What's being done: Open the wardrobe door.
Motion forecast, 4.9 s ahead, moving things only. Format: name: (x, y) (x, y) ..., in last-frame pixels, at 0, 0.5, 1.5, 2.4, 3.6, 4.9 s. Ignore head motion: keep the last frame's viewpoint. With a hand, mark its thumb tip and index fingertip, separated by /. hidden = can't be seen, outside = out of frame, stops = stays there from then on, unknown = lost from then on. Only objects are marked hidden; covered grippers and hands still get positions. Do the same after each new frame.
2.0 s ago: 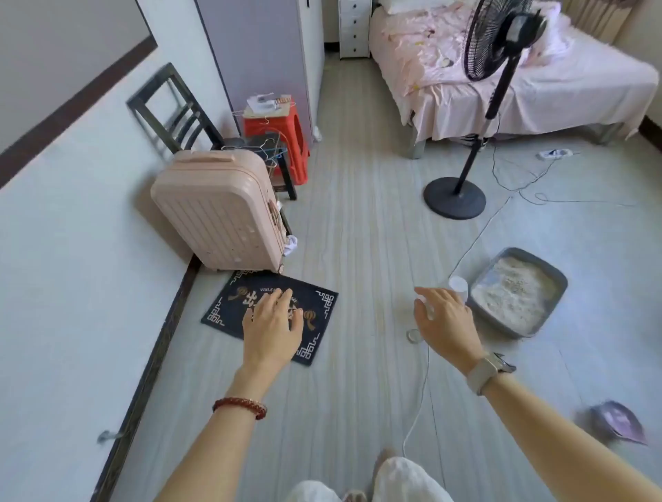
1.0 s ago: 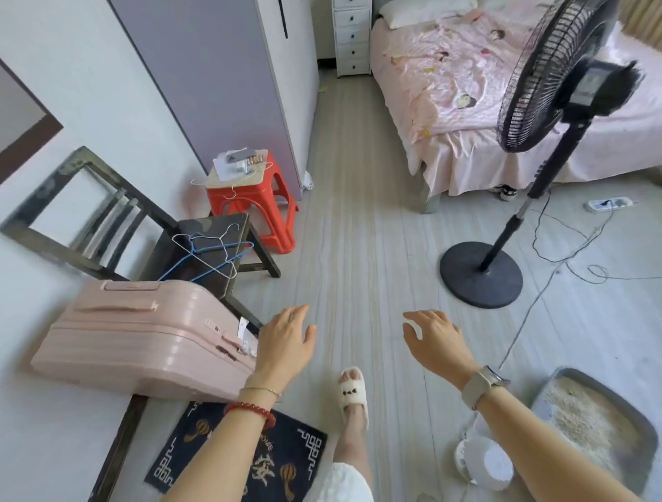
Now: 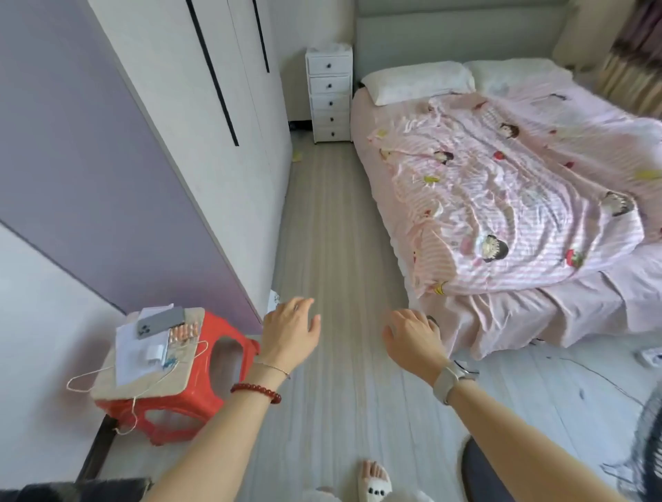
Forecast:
wardrobe door with long black handle: (197, 145) (197, 145) (197, 145) outside (208, 75) (224, 21)
plain wardrobe door with lilac inner face: (243, 114) (243, 114) (243, 114) (243, 114) (243, 114) (155, 12)
left hand: (314, 314)/(309, 297) (288, 185)/(287, 181) (242, 16)/(237, 14) outside outside outside
right hand: (391, 327)/(391, 334) (338, 190)/(339, 196) (269, 44)/(262, 39) outside (321, 66)/(319, 46) (213, 14)/outside

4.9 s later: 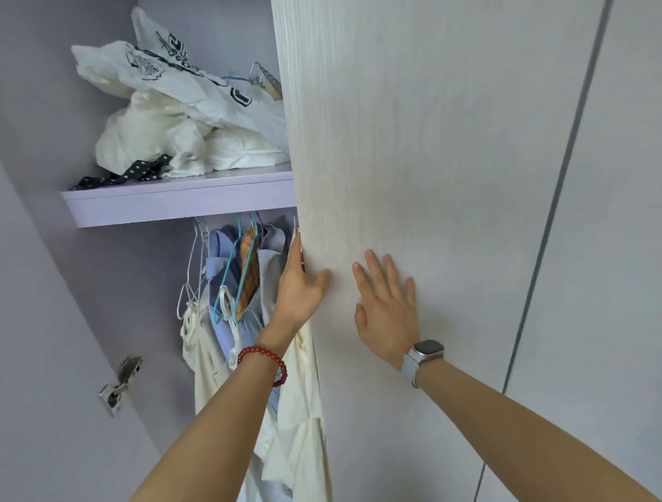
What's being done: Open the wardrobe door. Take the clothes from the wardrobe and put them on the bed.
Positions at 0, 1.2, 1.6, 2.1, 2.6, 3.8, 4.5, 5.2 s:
plain wardrobe door with lilac inner face: (424, 238) (630, 305) (639, 285) outside stops
black polo shirt on hanger: hidden (439, 283) (439, 283) (439, 283) (439, 284) (463, 375) hidden hidden
left hand: (327, 267)/(305, 227) outside outside (440, 334)/(455, 302) (407, 271)/(416, 254) (448, 298)/(451, 273) unknown
right hand: (361, 303)/(358, 261) outside outside (524, 408)/(531, 370) (450, 279)/(451, 269) (513, 391)/(515, 405) unknown

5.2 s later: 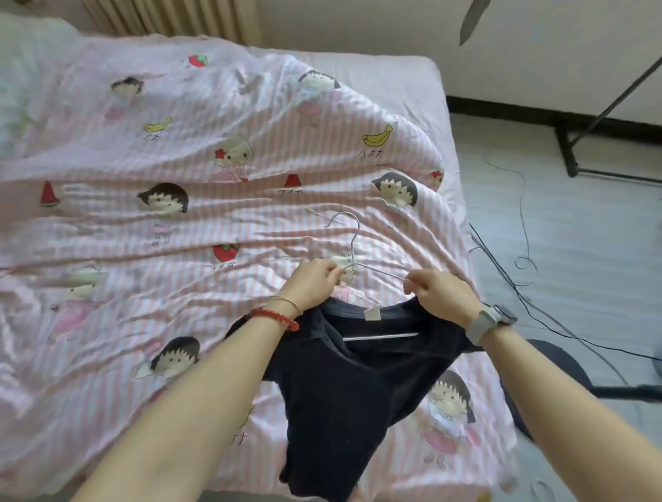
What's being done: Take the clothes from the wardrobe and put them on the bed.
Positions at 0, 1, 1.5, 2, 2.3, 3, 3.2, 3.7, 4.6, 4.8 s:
black polo shirt on hanger: (346, 383) (347, 310) (330, 313) stops
left hand: (341, 265)/(334, 285) (308, 324)/(307, 331) (295, 366)/(280, 351) outside unknown
right hand: (413, 280)/(404, 290) (398, 322)/(398, 329) (395, 341)/(406, 318) outside unknown

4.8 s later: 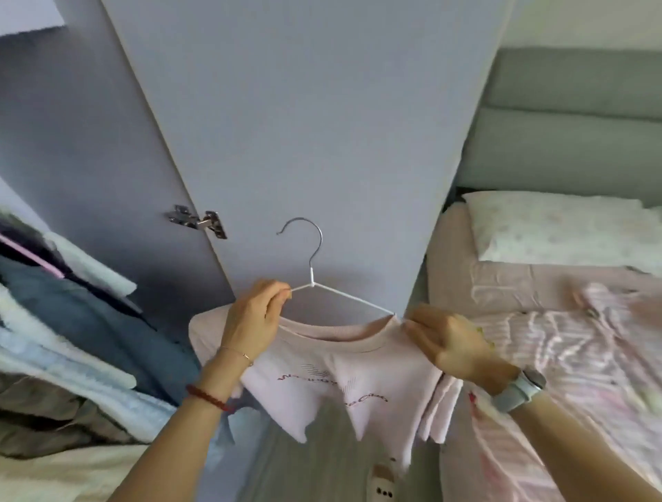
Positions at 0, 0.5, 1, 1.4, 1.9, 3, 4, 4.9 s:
pink printed T-shirt on hanger: (331, 378) (516, 458) outside outside outside stops
grey dog-print T-shirt on hanger: (88, 269) (88, 269) (88, 269) (88, 269) (88, 269) (88, 269) (72, 227) (356, 424)
left hand: (278, 294)/(284, 298) (629, 344)/(630, 349) outside outside outside (46, 311)/(40, 287) (14, 249)/outside (311, 326)/(308, 337)
right hand: (404, 321)/(411, 335) outside outside outside outside (158, 268)/(148, 262) (33, 166)/(46, 176) (424, 380)/(416, 383)

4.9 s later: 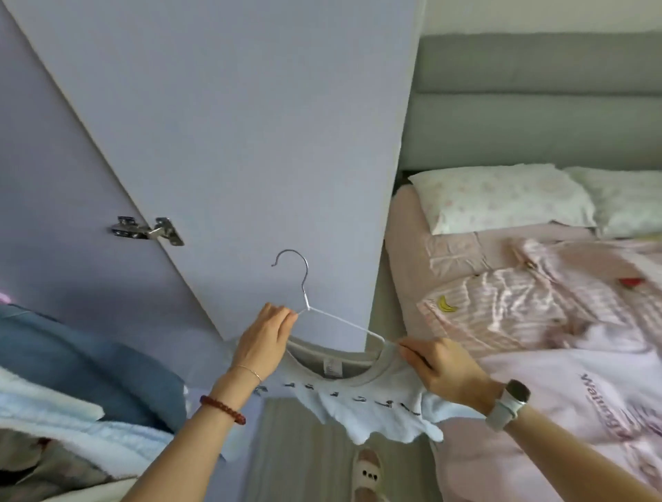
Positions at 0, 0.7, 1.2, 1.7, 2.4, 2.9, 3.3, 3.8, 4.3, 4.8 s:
grey dog-print T-shirt on hanger: (346, 398) outside outside outside outside outside hidden hidden hidden hidden
black trousers on pink hanger: hidden hidden hidden hidden hidden hidden hidden outside (18, 316) (48, 304)
left hand: (288, 316)/(287, 327) outside outside outside outside (471, 321)/(470, 300) (147, 322)/(142, 295) outside outside outside
right hand: (402, 343)/(396, 348) outside outside outside outside (559, 326)/(541, 311) (237, 281)/(217, 265) outside outside outside

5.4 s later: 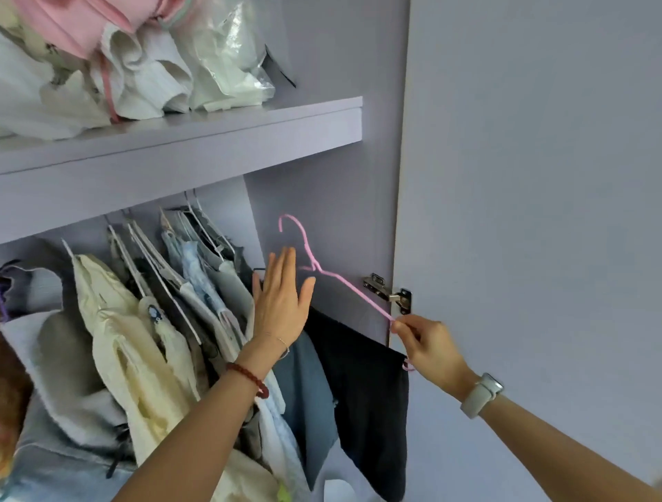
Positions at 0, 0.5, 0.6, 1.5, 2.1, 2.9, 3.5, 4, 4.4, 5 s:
black trousers on pink hanger: (362, 393) outside outside outside outside outside outside outside hidden hidden
dark blue-grey shirt on hanger: (307, 398) (307, 398) (307, 398) (307, 398) (307, 398) (307, 398) (307, 398) (307, 398) (307, 398) (296, 343)
left hand: (307, 276)/(293, 250) (564, 392)/(581, 426) outside outside outside outside outside (366, 456)/(360, 420) (242, 313)/(238, 287) (233, 296)/(231, 284)
right hand: (396, 321)/(390, 332) outside outside outside unknown

